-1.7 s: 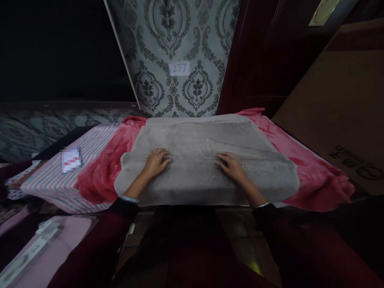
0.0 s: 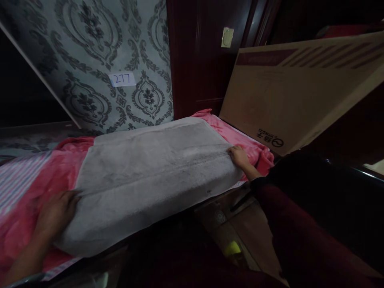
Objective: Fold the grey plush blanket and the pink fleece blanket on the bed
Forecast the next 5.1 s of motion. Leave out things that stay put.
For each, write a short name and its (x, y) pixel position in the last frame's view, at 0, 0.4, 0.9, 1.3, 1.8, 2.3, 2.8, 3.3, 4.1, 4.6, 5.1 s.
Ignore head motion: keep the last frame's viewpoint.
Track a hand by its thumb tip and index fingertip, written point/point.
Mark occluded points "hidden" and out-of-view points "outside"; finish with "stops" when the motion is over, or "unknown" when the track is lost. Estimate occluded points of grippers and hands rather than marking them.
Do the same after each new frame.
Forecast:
grey plush blanket with embroidery: (167, 171) (167, 170) (164, 172) (163, 175) (155, 181) (158, 157) (163, 163) (158, 164) (162, 164) (159, 164) (155, 167)
left hand: (79, 197)/(81, 199) (76, 198)/(77, 202) (70, 198)/(67, 204) (39, 207)/(37, 209) outside outside (94, 178)/(94, 170) (85, 210)/(92, 194) (74, 207)/(86, 200) (54, 215)/(72, 205) (61, 215)/(73, 202)
right hand: (230, 153)/(227, 153) (232, 153)/(229, 154) (232, 154)/(229, 154) (239, 151)/(237, 153) (276, 122)/(271, 118) (230, 100)/(229, 99) (210, 152)/(210, 148) (213, 170)/(209, 162) (214, 166)/(208, 163) (220, 170)/(213, 166) (218, 175)/(209, 168)

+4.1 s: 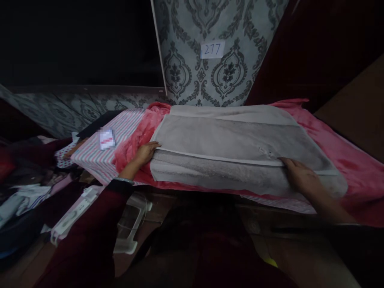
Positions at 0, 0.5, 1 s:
left hand: (155, 147)/(161, 147) (146, 147)/(154, 146) (148, 149)/(154, 144)
right hand: (288, 167)/(278, 160) (297, 174)/(286, 166) (290, 179)/(279, 166)

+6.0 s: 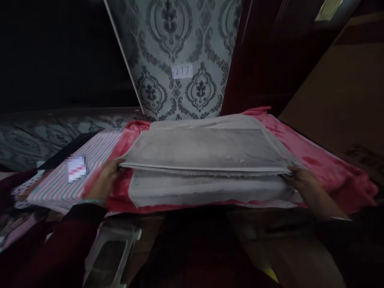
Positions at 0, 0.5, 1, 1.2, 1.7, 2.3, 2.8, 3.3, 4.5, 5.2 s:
left hand: (125, 156)/(119, 158) (134, 164)/(130, 159) (180, 173)/(185, 171) (179, 173)/(184, 173) (181, 177)/(183, 177) (174, 177)/(176, 177) (126, 177)/(131, 176) (125, 174)/(126, 175) (199, 173)/(201, 164) (202, 177)/(205, 168)
right hand: (287, 159)/(294, 161) (283, 167)/(289, 158) (223, 174)/(218, 170) (225, 174)/(219, 173) (225, 179)/(220, 177) (225, 178)/(221, 178) (224, 177)/(221, 177) (224, 173)/(219, 174) (281, 174)/(273, 166) (276, 168)/(270, 163)

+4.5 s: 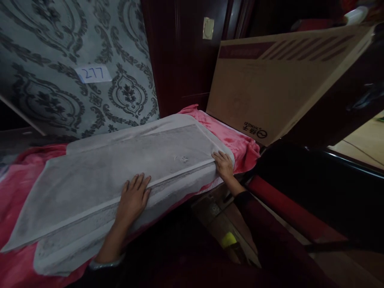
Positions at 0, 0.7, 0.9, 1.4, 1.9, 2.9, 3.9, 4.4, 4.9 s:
grey plush blanket with embroidery: (142, 162) (143, 167) (143, 166) (148, 167) (151, 164) (141, 163) (151, 167) (152, 167) (154, 170)
left hand: (147, 189)/(148, 178) (150, 192)/(153, 180) (151, 193)/(156, 181) (115, 205)/(111, 192) (75, 206)/(66, 196) (81, 194)/(79, 185) (79, 180)/(75, 175) (95, 163)/(92, 158) (65, 167)/(59, 166)
right hand: (215, 159)/(209, 155) (209, 157)/(206, 154) (196, 157)/(194, 151) unknown

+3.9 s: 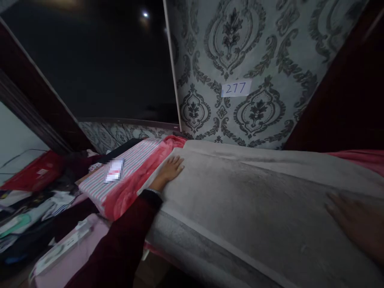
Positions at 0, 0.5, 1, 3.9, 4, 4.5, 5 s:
left hand: (183, 167)/(183, 160) (197, 160)/(197, 153) (182, 152)/(179, 148) (183, 200)/(188, 192) (193, 215)/(199, 203) (221, 226)/(229, 227) (219, 226)/(223, 230)

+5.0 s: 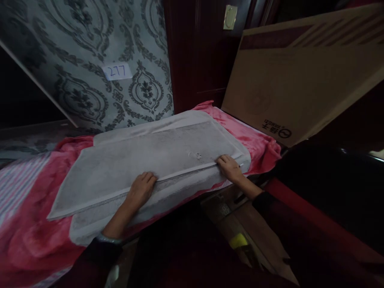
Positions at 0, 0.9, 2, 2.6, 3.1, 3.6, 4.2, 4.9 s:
grey plush blanket with embroidery: (160, 157) (161, 157) (163, 159) (160, 161) (171, 155) (182, 154) (176, 153) (184, 154)
left hand: (151, 182)/(156, 183) (157, 185)/(159, 172) (72, 207)/(66, 205) (55, 217)/(54, 204) (115, 149)/(113, 149) (162, 176)/(168, 166) (157, 180)/(162, 168) (162, 179)/(169, 169)
right hand: (218, 163)/(214, 164) (218, 153)/(216, 146) (220, 158)/(217, 147) (218, 157)/(217, 149) (218, 156)/(216, 149) (217, 156)/(216, 149) (174, 149)/(172, 142) (170, 144)/(166, 138)

